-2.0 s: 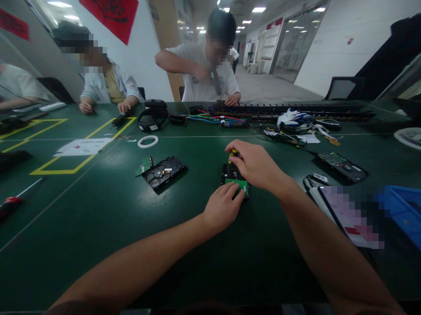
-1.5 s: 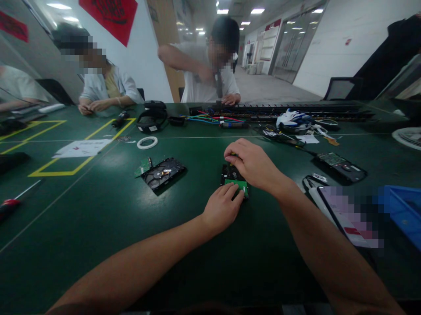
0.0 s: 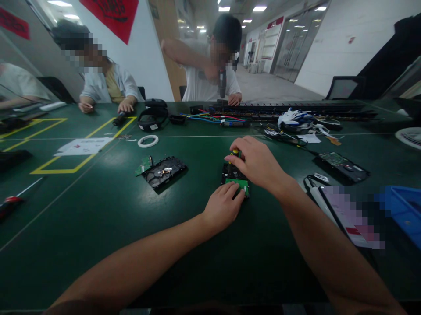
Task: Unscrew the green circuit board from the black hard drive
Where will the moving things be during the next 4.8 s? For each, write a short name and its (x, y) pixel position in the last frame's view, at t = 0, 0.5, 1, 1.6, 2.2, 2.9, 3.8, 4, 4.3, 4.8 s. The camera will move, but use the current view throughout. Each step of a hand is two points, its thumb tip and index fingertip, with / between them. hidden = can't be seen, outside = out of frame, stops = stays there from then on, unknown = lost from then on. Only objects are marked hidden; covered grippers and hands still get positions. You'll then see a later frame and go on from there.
right hand: (228, 157)/(231, 154) (229, 158)/(228, 154) (234, 154)/(224, 150) (228, 157)/(226, 154) (230, 155)/(227, 150) (233, 156)/(224, 151) (227, 155)/(228, 152) (222, 157)/(232, 157) (226, 155)/(228, 152) (231, 156)/(224, 149)

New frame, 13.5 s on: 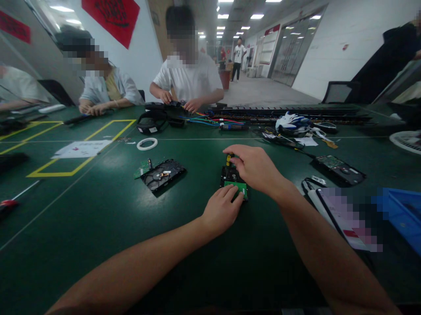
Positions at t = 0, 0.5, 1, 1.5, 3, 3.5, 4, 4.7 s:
right hand: (233, 157)/(222, 153) (223, 159)/(234, 158) (233, 159)/(223, 154) (233, 156)/(224, 155) (231, 157)/(224, 155) (231, 156)/(233, 154) (234, 159)/(224, 156) (233, 156)/(225, 157)

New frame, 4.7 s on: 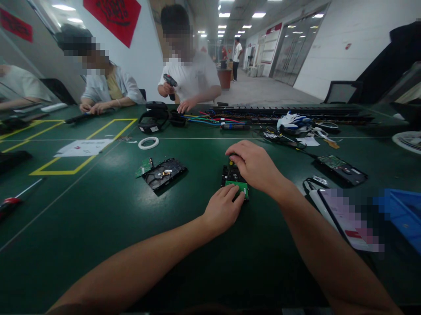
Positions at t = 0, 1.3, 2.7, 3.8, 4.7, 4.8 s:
right hand: (235, 155)/(227, 157) (232, 159)/(225, 157) stops

